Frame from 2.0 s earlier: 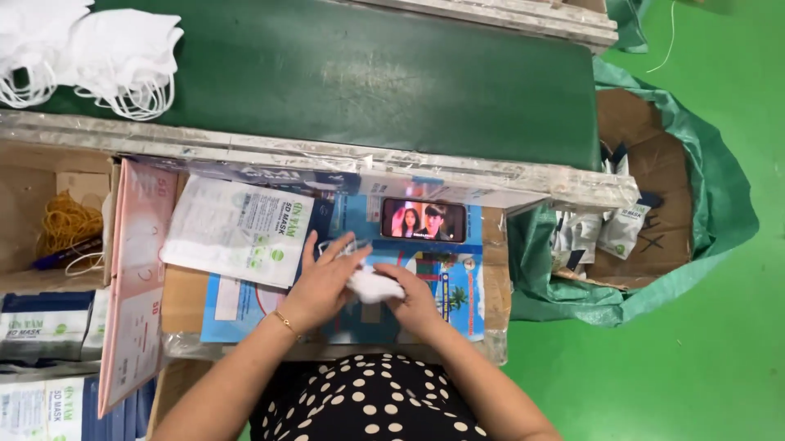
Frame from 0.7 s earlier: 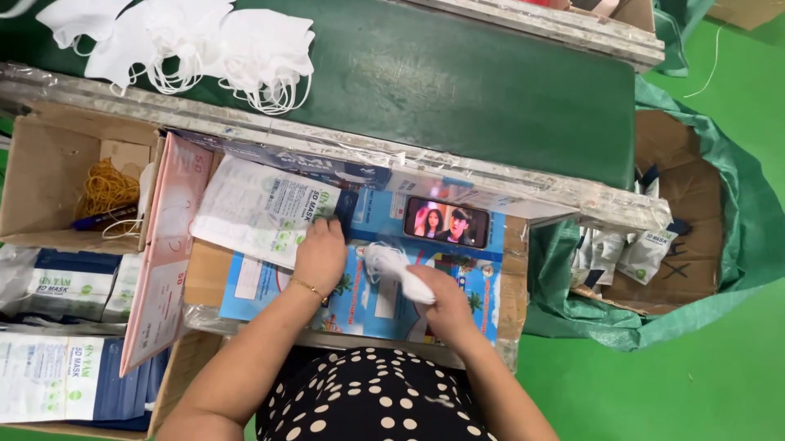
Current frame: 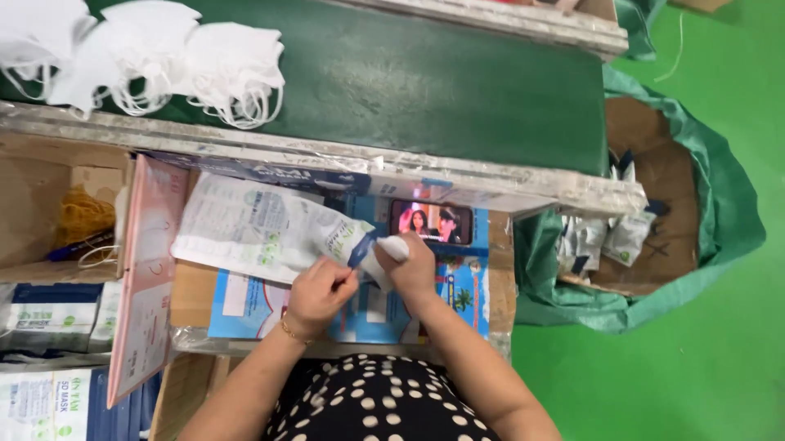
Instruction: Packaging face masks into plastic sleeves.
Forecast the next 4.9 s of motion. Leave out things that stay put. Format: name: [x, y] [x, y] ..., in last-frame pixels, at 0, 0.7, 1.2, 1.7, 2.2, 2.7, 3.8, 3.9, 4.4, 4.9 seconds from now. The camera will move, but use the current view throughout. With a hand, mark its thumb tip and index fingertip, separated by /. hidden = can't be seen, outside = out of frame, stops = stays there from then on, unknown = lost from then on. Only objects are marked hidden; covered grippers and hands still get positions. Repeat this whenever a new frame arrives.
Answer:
stack of white face masks: [233, 65] [233, 65] [233, 65] [246, 58] [394, 239] [369, 273] [394, 312] [501, 356] [372, 288] [389, 262]
white and blue plastic sleeve: [313, 235] [359, 280] [361, 305] [641, 200] hidden hidden hidden hidden hidden hidden
white and blue plastic sleeve: hidden [263, 223] [263, 223] [263, 223] [263, 223] [263, 223] [251, 226] [251, 218] [248, 229] [307, 239]
left hand: [354, 276]/[346, 277] [347, 252]/[344, 244] [362, 288]/[361, 280] [280, 116]/[238, 47] [369, 252]/[381, 234] [350, 302]/[361, 249] [324, 261]/[328, 236] [321, 248]/[317, 229] [320, 240]/[312, 232] [349, 273]/[341, 275]
right hand: [373, 253]/[381, 247] [371, 302]/[373, 271] [371, 289]/[368, 283] [549, 255]/[543, 236] [429, 281]/[444, 227] [376, 299]/[377, 253] [413, 311]/[399, 296] [415, 309]/[407, 294] [387, 303]/[380, 281] [370, 268]/[376, 258]

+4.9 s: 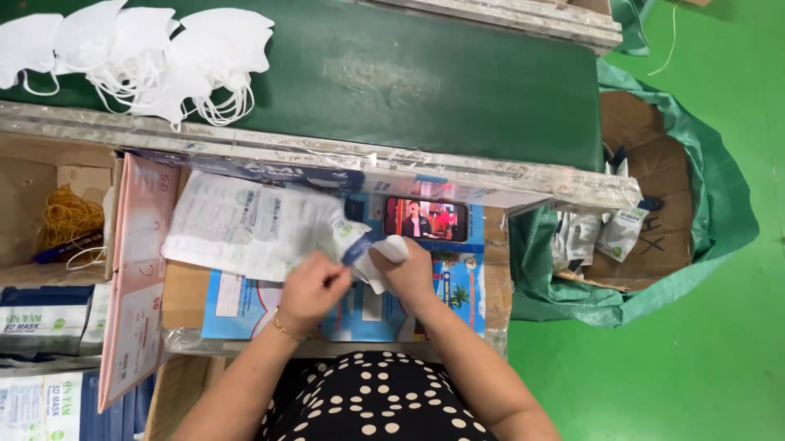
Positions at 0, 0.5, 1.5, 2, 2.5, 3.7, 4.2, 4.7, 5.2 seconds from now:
black smartphone: [426, 219] [426, 219] [426, 219] [438, 202] [450, 187] [445, 195] stops
stack of white face masks: [385, 255] [371, 269] hidden hidden hidden hidden hidden hidden hidden
stack of white face masks: [218, 55] [218, 55] [218, 55] [218, 55] [218, 55] [308, 67] [316, 243] [388, 251] [378, 265]
white and blue plastic sleeve: [300, 233] [335, 299] [466, 231] hidden hidden hidden hidden hidden hidden
left hand: [345, 266]/[336, 268] [346, 260]/[346, 255] [367, 220]/[369, 203] [378, 212]/[380, 201] [394, 212]/[388, 177] [310, 97]/[309, 81] [300, 261]/[306, 241] [369, 260]/[371, 241] [360, 268]/[368, 252]
right hand: [366, 261]/[372, 251] [367, 295]/[362, 279] [502, 259]/[494, 244] [459, 225]/[469, 199] [462, 230]/[491, 196] [418, 248]/[416, 225] [420, 248]/[415, 240] [417, 270]/[409, 240] [418, 259]/[410, 249]

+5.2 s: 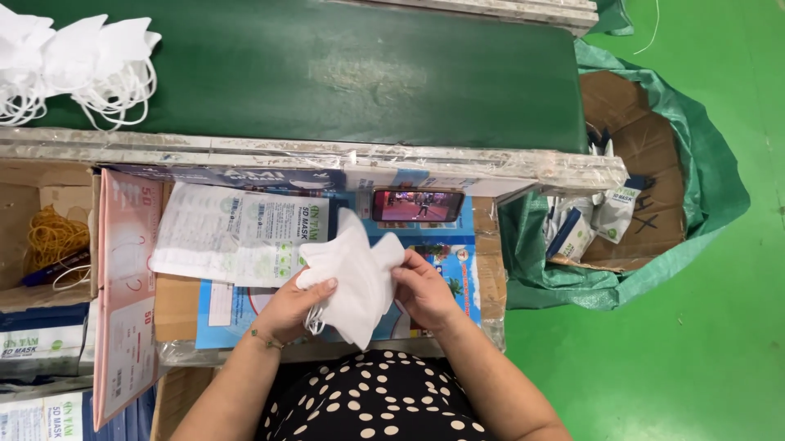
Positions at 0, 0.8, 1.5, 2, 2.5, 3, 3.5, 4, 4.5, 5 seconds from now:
stack of white face masks: [352, 279] [338, 279] [338, 299] [346, 279] [360, 289] [395, 264] [338, 319] [350, 264] hidden hidden
white and blue plastic sleeve: [264, 238] [264, 238] [264, 238] [264, 238] [264, 238] [240, 236] [253, 239] [276, 263] [310, 310] [331, 322]
left hand: [334, 283]/[344, 265] [333, 309]/[333, 291] [331, 323]/[277, 279] [344, 307]/[341, 249] [344, 293]/[358, 257] [320, 253]/[315, 241] [313, 245]/[302, 248] [336, 284]/[325, 281] [330, 270]/[327, 270] [344, 294]/[344, 287]
right hand: [395, 269]/[387, 259] [353, 272]/[362, 249] [365, 321]/[369, 297] [354, 315]/[367, 253] [371, 300]/[357, 284] [404, 297]/[391, 270] [351, 311]/[352, 283] [353, 285]/[352, 276] [363, 318]/[357, 291] [358, 299]/[357, 281]

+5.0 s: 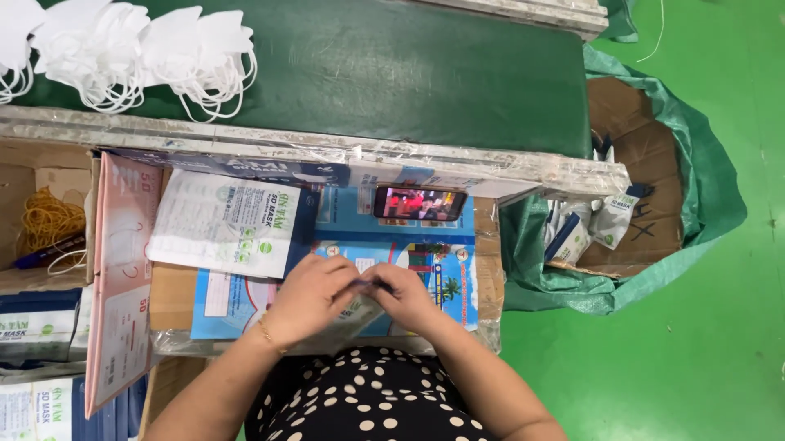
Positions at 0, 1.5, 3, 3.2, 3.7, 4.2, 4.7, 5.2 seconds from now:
stack of white face masks: [200, 55] [367, 265] [367, 255] [365, 270] hidden hidden hidden hidden
stack of white face masks: [91, 49] [91, 49] [91, 49] [91, 49] [91, 49] [91, 49] [325, 127] [354, 271]
white and blue plastic sleeve: [343, 316] [577, 105] hidden hidden hidden hidden hidden hidden
white and blue plastic sleeve: [233, 224] [233, 224] [288, 248] [331, 298] [330, 310] [398, 211] [524, 98] [524, 98]
left hand: [353, 289]/[353, 282] [352, 286]/[365, 229] [347, 268]/[340, 269] [346, 263]/[341, 249] [347, 271]/[347, 264] [300, 170]/[287, 145] [315, 162]/[320, 143] [348, 296]/[355, 235]
right hand: [365, 295]/[365, 276] [364, 292]/[370, 249] [365, 271]/[363, 261] [359, 294]/[353, 281] [361, 289]/[364, 262] [438, 234]/[432, 229] [417, 249]/[435, 201] [364, 295]/[369, 246]

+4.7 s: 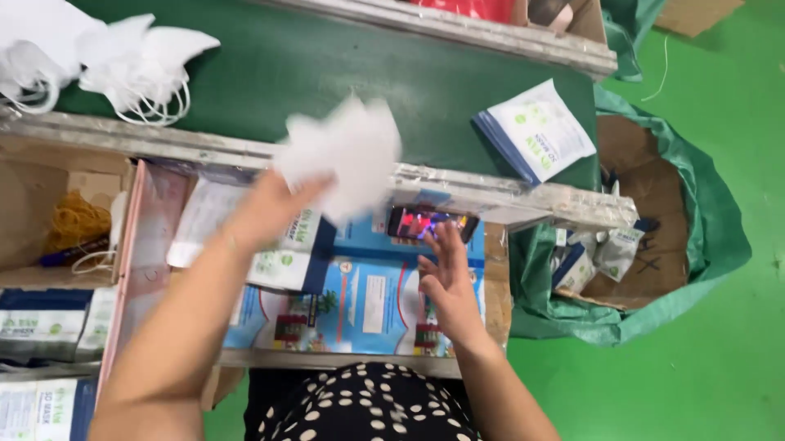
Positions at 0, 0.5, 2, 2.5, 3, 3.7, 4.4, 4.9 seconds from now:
stack of white face masks: [341, 157] [358, 297] [383, 276] [370, 285] hidden hidden hidden hidden
white and blue plastic sleeve: [264, 239] [264, 239] [303, 272] [331, 329] [336, 327] [344, 325] [345, 329] [340, 329]
left hand: [327, 187]/[332, 169] [351, 319]/[361, 259] [355, 295]/[344, 293] [351, 277]/[346, 273] [355, 288]/[351, 281] [355, 301]/[354, 292] [358, 306]/[356, 298] [346, 306]/[351, 294]
right hand: [423, 275]/[442, 229] [367, 318]/[374, 269] [377, 285]/[380, 269] [372, 312]/[364, 297] [371, 307]/[365, 285] [369, 305]/[364, 296] stops

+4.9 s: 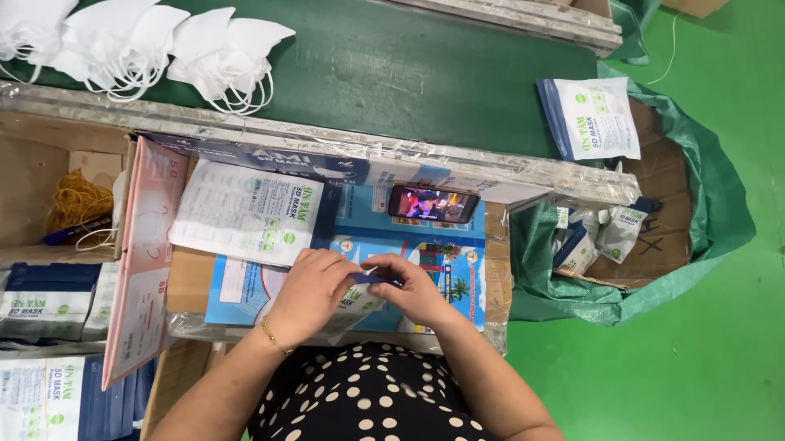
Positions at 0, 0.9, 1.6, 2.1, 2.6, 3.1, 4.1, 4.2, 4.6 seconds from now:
stack of white face masks: [227, 55] [227, 55] [227, 55] [225, 37] [352, 205] [362, 274] [395, 256] [390, 266] [352, 256]
white and blue plastic sleeve: [350, 304] [356, 310] [341, 309] [526, 156] [551, 101] [551, 101] hidden hidden hidden
white and blue plastic sleeve: [254, 214] [254, 214] [254, 214] [254, 214] [254, 214] [254, 214] [253, 210] [255, 213] [311, 215]
left hand: [354, 285]/[359, 272] [357, 283]/[360, 276] [352, 279]/[351, 274] [279, 105]/[246, 27] [327, 228]/[336, 206] [340, 288]/[360, 249] [327, 228]/[317, 214] [326, 217]/[312, 219] [353, 266]/[345, 254]
right hand: [374, 287]/[368, 273] [376, 285]/[371, 275] [374, 285]/[374, 280] [491, 230]/[475, 213] [411, 253]/[413, 209] [366, 295]/[374, 246] [407, 272]/[409, 252] [402, 284]/[398, 267] [359, 268]/[363, 254]

